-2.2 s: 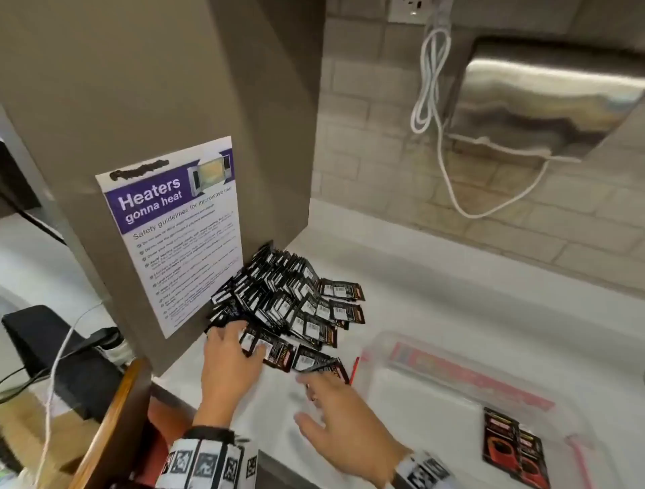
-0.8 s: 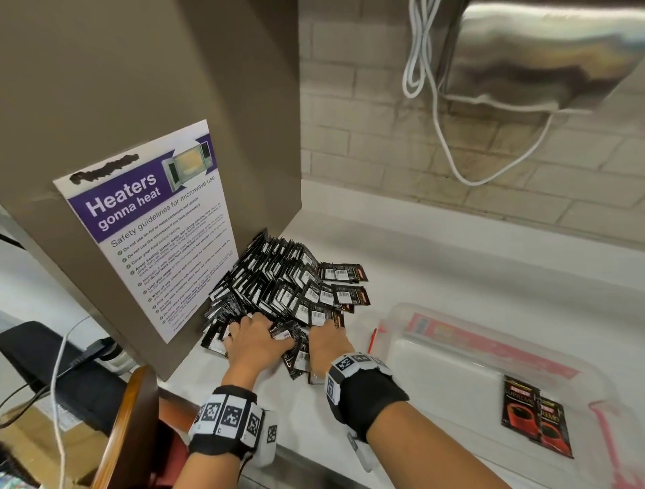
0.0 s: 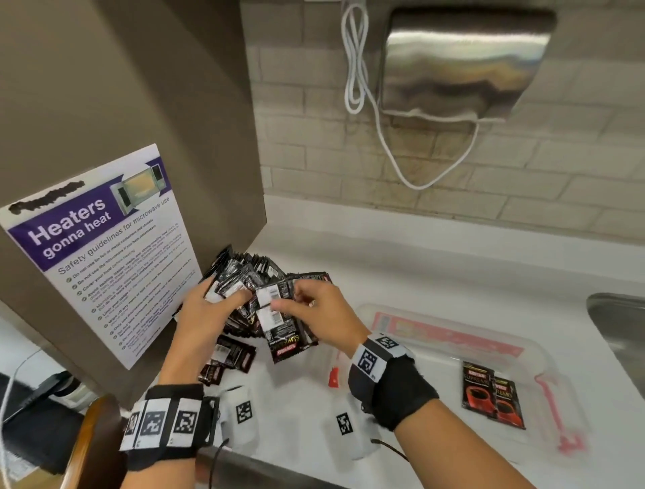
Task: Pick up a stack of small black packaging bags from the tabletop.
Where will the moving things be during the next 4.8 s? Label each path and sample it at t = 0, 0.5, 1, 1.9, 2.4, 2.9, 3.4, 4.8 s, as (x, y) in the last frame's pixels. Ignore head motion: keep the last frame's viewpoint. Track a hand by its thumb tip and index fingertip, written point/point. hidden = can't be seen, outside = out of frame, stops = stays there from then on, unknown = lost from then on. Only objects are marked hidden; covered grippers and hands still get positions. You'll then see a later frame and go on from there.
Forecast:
stack of black sachets: (274, 315) (385, 284) (466, 279) (488, 297) (437, 291) (422, 272) (424, 268) (434, 276)
left hand: (251, 294)/(248, 280) (379, 248)/(388, 253) (479, 269)/(480, 257) (496, 289)/(503, 275) (467, 260)/(463, 272) (418, 262)/(432, 263) (427, 256)/(428, 253) (439, 262)/(453, 267)
right hand: (270, 303)/(294, 312) (390, 263)/(390, 265) (484, 252)/(492, 250) (501, 286)/(503, 278) (441, 283)/(444, 257) (441, 275)/(442, 260) (443, 274)/(444, 268) (448, 275)/(452, 259)

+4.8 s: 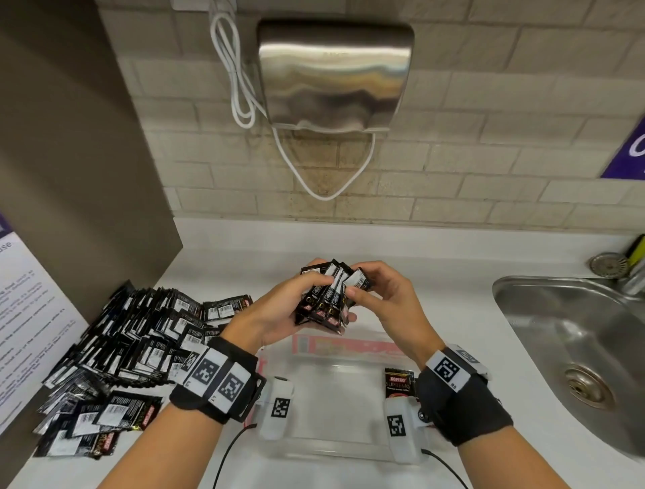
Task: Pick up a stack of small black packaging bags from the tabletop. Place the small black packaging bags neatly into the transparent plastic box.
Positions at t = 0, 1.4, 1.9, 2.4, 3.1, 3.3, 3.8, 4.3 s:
stack of black sachets: (328, 295) (319, 285) (322, 286) (327, 294) (315, 316) (315, 318) (314, 372) (300, 383)
black sachets with red cup print: hidden hidden hidden hidden hidden hidden (270, 323) (272, 340)
left hand: (333, 280)/(350, 282) (320, 280)/(320, 277) (327, 280)/(321, 274) (323, 292)/(331, 281) (323, 352)/(327, 289) (325, 352)/(327, 295) (289, 342)/(284, 312) (275, 357)/(278, 336)
right hand: (346, 290)/(350, 273) (329, 282)/(323, 273) (331, 283)/(324, 276) (330, 282)/(323, 277) (310, 312)/(301, 307) (308, 324)/(295, 317) (316, 370)/(297, 372) (302, 383)/(295, 383)

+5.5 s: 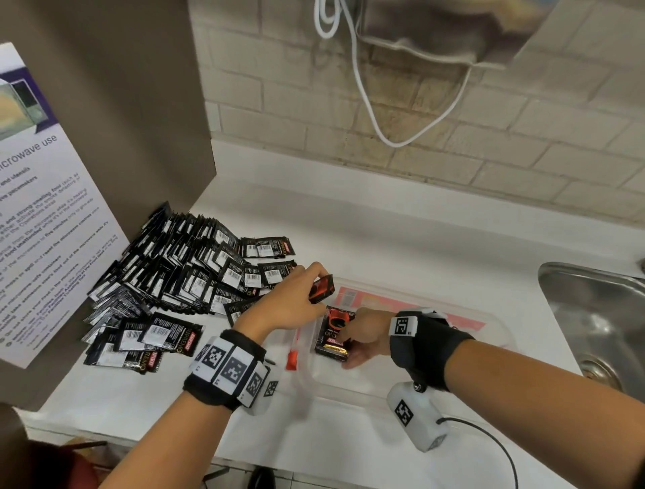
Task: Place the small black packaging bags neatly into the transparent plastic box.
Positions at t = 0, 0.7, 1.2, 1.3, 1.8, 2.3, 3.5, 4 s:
stack of black sachets: (335, 334) (338, 335) (338, 335) (338, 335) (338, 335) (338, 335) (347, 338) (345, 339)
black sachets with red cup print: (321, 288) (344, 279) (384, 289) (388, 289) (423, 279) (423, 288) (394, 353) (378, 342)
left hand: (326, 307)/(329, 284) (344, 305)/(341, 283) (384, 312)/(383, 268) (384, 304)/(388, 271) (405, 277)/(399, 259) (390, 293)/(401, 284) (336, 347)/(353, 319) (333, 341)/(348, 318)
right hand: (340, 347)/(339, 340) (362, 302)/(353, 304) (384, 285)/(378, 282) (392, 286)/(386, 282) (400, 280)/(393, 274) (402, 294)/(395, 278) (400, 365)/(390, 348) (383, 349)/(375, 343)

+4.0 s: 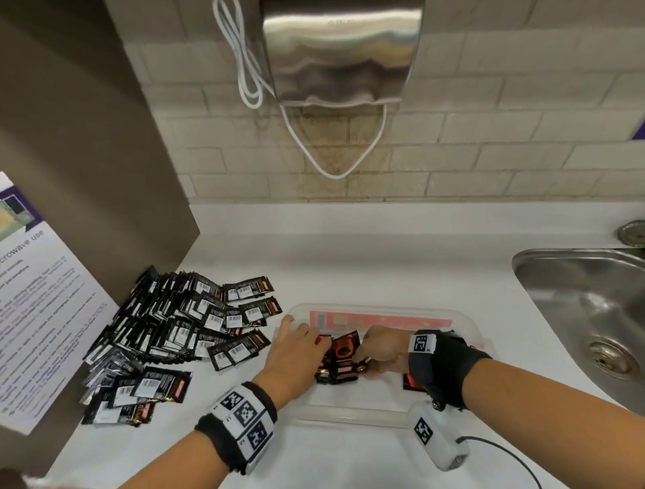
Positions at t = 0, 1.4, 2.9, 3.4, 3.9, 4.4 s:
black sachets with red cup print: (346, 356) (332, 363) stops
small stack of black sachets: hidden hidden (206, 323) (239, 299) (336, 331) (352, 364)
fanned bunch of black sachets: hidden (138, 389) (146, 379) (140, 351) (211, 317) (248, 311)
left hand: (311, 364)/(323, 340) (277, 314)/(274, 302) (144, 374)/(127, 355) (135, 340)/(113, 320) (210, 302)/(189, 281) (245, 299)/(225, 276)
right hand: (358, 363)/(352, 359) (288, 331)/(296, 330) (229, 342)/(235, 342) (260, 294)/(257, 290) (352, 320)/(348, 313) (374, 355)/(372, 354)

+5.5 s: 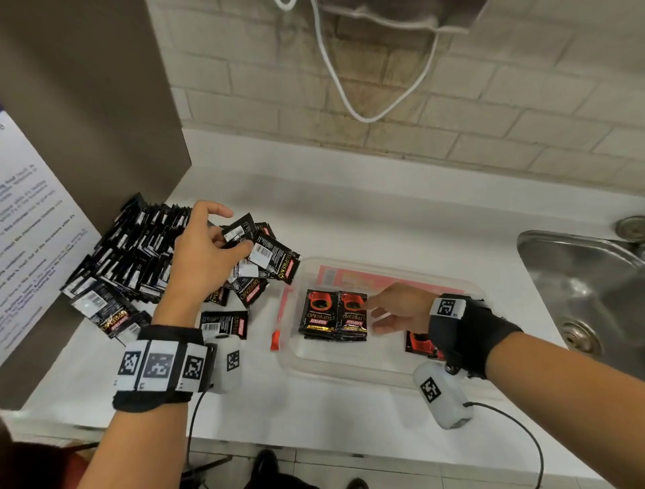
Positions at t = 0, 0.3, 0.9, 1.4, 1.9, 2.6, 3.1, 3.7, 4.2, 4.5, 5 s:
fanned bunch of black sachets: (257, 259) (287, 245) (327, 262) (290, 255) (279, 259) (300, 265) (324, 267) (306, 262) (288, 263) (282, 261) (309, 264)
single black sachet: hidden hidden (361, 258) (364, 335) (328, 352) stops
single black sachet: hidden hidden hidden hidden hidden hidden (336, 270) (367, 259) (353, 299) (352, 317) (354, 315)
left hand: (252, 243)/(232, 217) (278, 228)/(260, 199) (329, 245)/(317, 215) (289, 237)/(273, 210) (278, 241)/(260, 214) (299, 247)/(285, 222) (330, 245)/(331, 232) (315, 234)/(307, 227) (294, 234)/(284, 228) (286, 232)/(277, 226) (311, 233)/(302, 233)
right hand: (363, 311)/(367, 311) (367, 277)/(369, 279) (374, 269)/(372, 260) (351, 347)/(372, 334) (323, 352)/(340, 351) (353, 317)/(343, 300) (359, 282)/(363, 267) (390, 261)/(400, 262) (366, 303)/(369, 297) (359, 314)/(358, 308) (368, 310)/(361, 296)

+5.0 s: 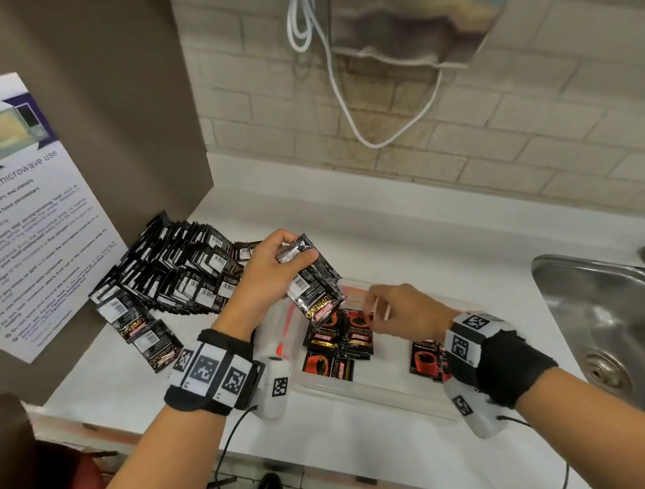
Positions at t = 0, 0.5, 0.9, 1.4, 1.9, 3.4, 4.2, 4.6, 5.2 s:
fanned bunch of black sachets: (312, 279) (360, 285) (411, 287) (410, 325) (406, 330) (417, 338) (407, 335) (384, 328) (346, 369)
single black sachet: hidden hidden (360, 281) (350, 357) (340, 374) (343, 373) hidden hidden hidden
single black sachet: hidden hidden hidden hidden hidden (364, 360) (354, 372) (343, 368) hidden
left hand: (315, 250)/(307, 250) (355, 251)/(351, 258) (357, 276)/(359, 270) (338, 353)/(345, 355) (334, 351)/(362, 374) (336, 350)/(345, 344) (330, 355)/(356, 379) (372, 298)/(376, 307) (332, 362)/(340, 355)
right hand: (370, 327)/(364, 313) (372, 294)/(376, 271) (418, 292)/(425, 287) (417, 327)/(426, 326) (412, 334)/(419, 330) (427, 329)/(424, 321) (421, 330)/(414, 311) (397, 337)/(398, 330) (377, 366)/(364, 357)

